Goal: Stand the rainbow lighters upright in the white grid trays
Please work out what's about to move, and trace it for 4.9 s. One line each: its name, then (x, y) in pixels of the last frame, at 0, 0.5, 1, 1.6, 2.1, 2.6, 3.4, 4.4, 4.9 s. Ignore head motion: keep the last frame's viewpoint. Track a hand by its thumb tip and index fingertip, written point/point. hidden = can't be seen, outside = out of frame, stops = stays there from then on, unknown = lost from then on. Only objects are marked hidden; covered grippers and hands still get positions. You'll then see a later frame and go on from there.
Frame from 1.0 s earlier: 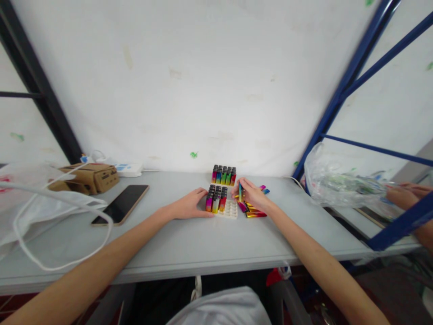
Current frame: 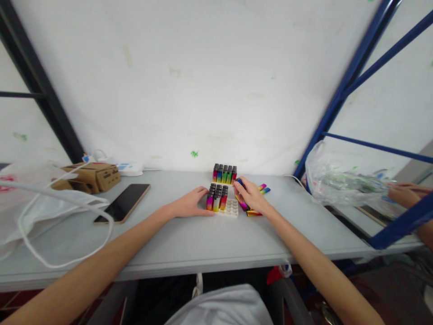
blue and yellow lighter: (239, 186) (228, 201) (223, 205) stops
green and yellow lighter: hidden hidden hidden (249, 196) (248, 190) (252, 184) (246, 186) (230, 195) (230, 194)
right hand: (233, 185)/(236, 191) (229, 198)/(237, 206) (227, 199)/(235, 206) (246, 196)/(243, 194) (252, 191)/(251, 188) (249, 178)/(246, 178) (239, 184)/(245, 193) (227, 192)/(231, 197) (238, 196)/(238, 195)

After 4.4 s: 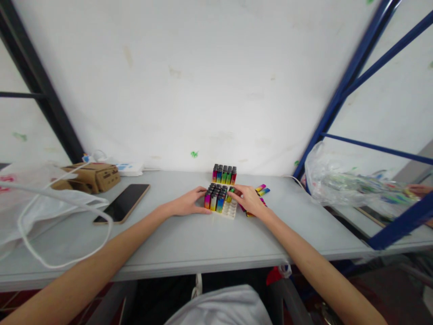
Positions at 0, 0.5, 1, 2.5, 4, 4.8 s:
magenta and yellow lighter: (241, 203) (241, 203) (241, 199) (248, 188) (229, 198) (229, 197)
right hand: (227, 193)/(231, 197) (237, 197)/(238, 195) (241, 201)/(237, 193) (241, 183)/(249, 193) (232, 194)/(240, 203) (262, 198)/(258, 194)

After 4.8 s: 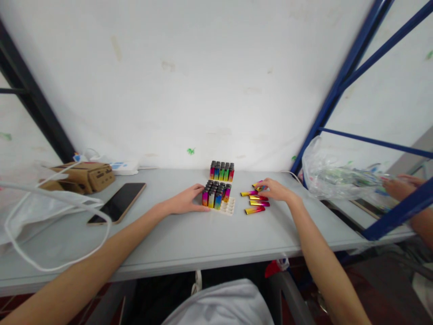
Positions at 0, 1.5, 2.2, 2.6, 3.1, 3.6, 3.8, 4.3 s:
magenta and yellow lighter: (250, 193) (250, 183) (246, 186) (237, 198) (228, 197) stops
right hand: (260, 194)/(256, 190) (242, 181)/(244, 186) (237, 186)/(243, 194) (233, 190)/(240, 198) (226, 196)/(239, 202) (224, 196)/(232, 200) (224, 199)/(233, 203) (250, 191)/(249, 193)

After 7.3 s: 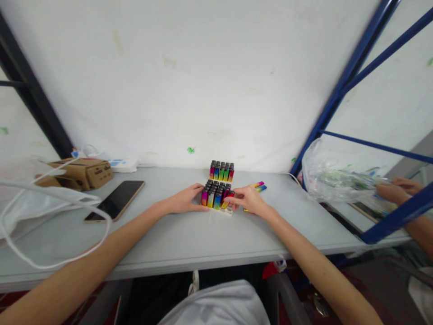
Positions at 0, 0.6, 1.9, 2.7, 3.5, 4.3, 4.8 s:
magenta and yellow lighter: (258, 185) (258, 185) (250, 183) (248, 182) (241, 187) (226, 202) (224, 203)
right hand: (225, 200)/(235, 206) (222, 200)/(234, 206) (249, 184)/(248, 185) (239, 178)/(243, 188) (235, 185)/(238, 193) (223, 205)/(230, 208) (255, 186)/(255, 189)

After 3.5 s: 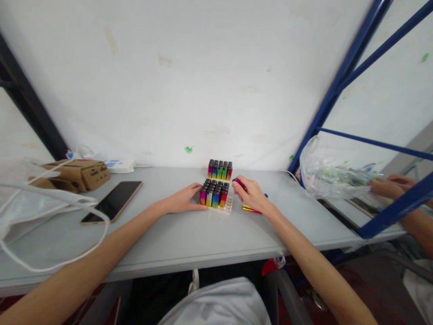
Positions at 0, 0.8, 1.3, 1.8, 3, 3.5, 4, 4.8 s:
magenta and yellow lighter: (239, 185) (224, 200) stops
blue and yellow lighter: (265, 195) (265, 195) (265, 195) (256, 193) (241, 186) (232, 192) stops
right hand: (232, 184)/(236, 192) (221, 204)/(228, 206) (252, 184)/(253, 187) (259, 198)/(259, 194) (234, 185)/(242, 193) (229, 186)/(237, 194) (230, 190)/(237, 196) (257, 206)/(254, 202)

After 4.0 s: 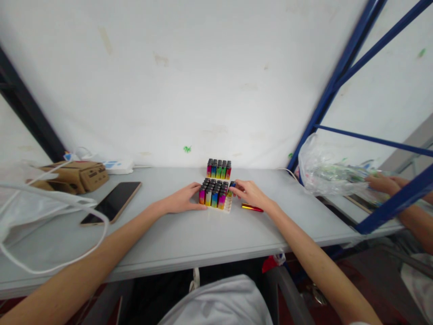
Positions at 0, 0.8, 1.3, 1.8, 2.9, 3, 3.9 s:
magenta and yellow lighter: hidden (257, 203) (253, 189) (250, 186) (242, 191) (241, 191) (230, 194)
right hand: (229, 189)/(236, 195) (257, 204)/(254, 200) (248, 187)/(250, 187) (246, 180)/(245, 185) (237, 186)/(242, 194) (236, 187)/(242, 195) (245, 203)/(246, 201)

